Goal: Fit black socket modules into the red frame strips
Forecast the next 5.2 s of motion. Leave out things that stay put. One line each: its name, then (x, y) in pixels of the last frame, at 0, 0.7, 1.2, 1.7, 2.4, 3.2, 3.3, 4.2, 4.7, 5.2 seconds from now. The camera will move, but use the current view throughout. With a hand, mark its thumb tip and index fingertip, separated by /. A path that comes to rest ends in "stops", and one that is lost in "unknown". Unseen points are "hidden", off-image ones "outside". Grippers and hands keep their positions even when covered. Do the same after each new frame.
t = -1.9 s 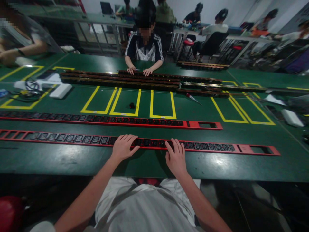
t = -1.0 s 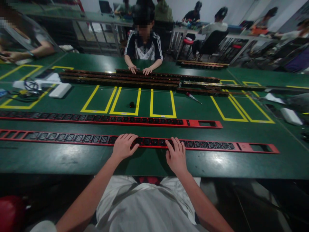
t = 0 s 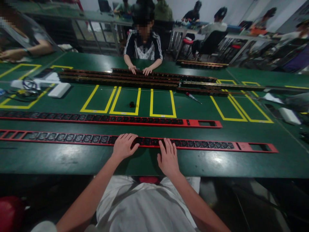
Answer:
red frame strip with black sockets: (140, 142) (139, 141) (140, 142) (140, 141) (140, 141) (140, 141) (140, 141) (147, 138) stops
left hand: (138, 143)/(138, 137) (138, 143)/(138, 137) (138, 143)/(138, 137) (138, 143)/(138, 137) (138, 143)/(138, 137) (138, 143)/(138, 137) (138, 143)/(138, 137) (148, 143)/(146, 135) stops
right hand: (161, 153)/(160, 141) (161, 153)/(160, 141) (161, 153)/(160, 141) (157, 154)/(159, 141) (155, 155)/(153, 142) (155, 155)/(151, 142) (155, 155)/(151, 142) (157, 153)/(157, 140) stops

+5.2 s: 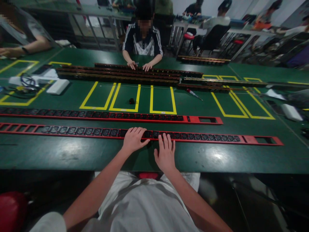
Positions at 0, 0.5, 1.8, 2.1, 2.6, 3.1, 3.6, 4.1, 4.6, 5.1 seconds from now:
red frame strip with black sockets: (147, 135) (147, 135) (148, 134) (150, 134) (153, 129) stops
left hand: (148, 138)/(147, 130) (149, 138)/(146, 130) (126, 138)/(122, 130) (129, 137)/(124, 129) (140, 133)/(134, 126) (142, 132)/(136, 125) stops
right hand: (158, 148)/(160, 135) (157, 149)/(158, 136) (157, 149)/(158, 136) (160, 146)/(159, 135) (169, 141)/(168, 130) (169, 139)/(170, 129) (165, 139)/(164, 128) stops

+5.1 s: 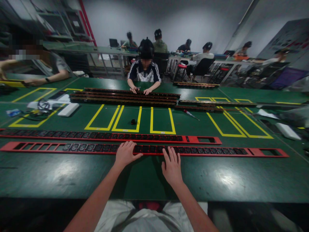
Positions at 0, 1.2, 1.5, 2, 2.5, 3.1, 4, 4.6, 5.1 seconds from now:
left hand: (142, 153)/(136, 147) (142, 153)/(137, 146) (142, 153)/(136, 147) (142, 153)/(137, 147) (142, 153)/(137, 147) (142, 153)/(137, 147) (139, 152)/(135, 145) (131, 152)/(127, 145) (131, 152)/(127, 145)
right hand: (165, 161)/(163, 149) (159, 161)/(157, 150) stops

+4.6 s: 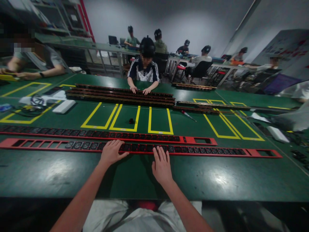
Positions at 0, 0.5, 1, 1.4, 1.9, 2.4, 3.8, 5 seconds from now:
left hand: (128, 152)/(124, 145) (128, 151)/(125, 145) (128, 151)/(125, 144) (128, 151)/(125, 144) (128, 151)/(125, 144) (128, 151)/(125, 144) (129, 152)/(125, 144) (140, 152)/(135, 145)
right hand: (155, 162)/(153, 148) (155, 161)/(152, 150) (147, 162)/(147, 149) (148, 162)/(147, 149) (146, 161)/(145, 148) (146, 161)/(145, 148) (145, 161)/(145, 149) (150, 158)/(150, 147)

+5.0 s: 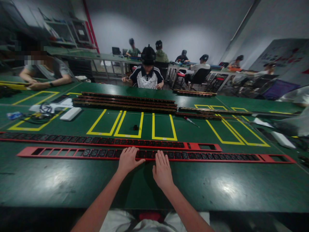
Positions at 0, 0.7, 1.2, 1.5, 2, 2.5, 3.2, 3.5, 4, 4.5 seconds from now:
left hand: (145, 158)/(140, 152) (143, 158)/(140, 152) (144, 158)/(139, 152) (143, 158)/(139, 151) (113, 157)/(109, 150) stops

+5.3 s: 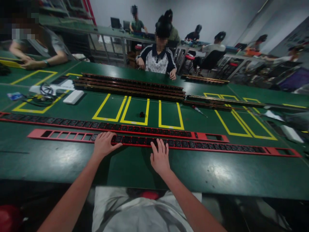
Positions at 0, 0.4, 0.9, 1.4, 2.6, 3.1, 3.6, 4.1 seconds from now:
right hand: (153, 153)/(152, 142) (154, 152)/(152, 142) (154, 151)/(152, 142) (145, 152)/(146, 140) stops

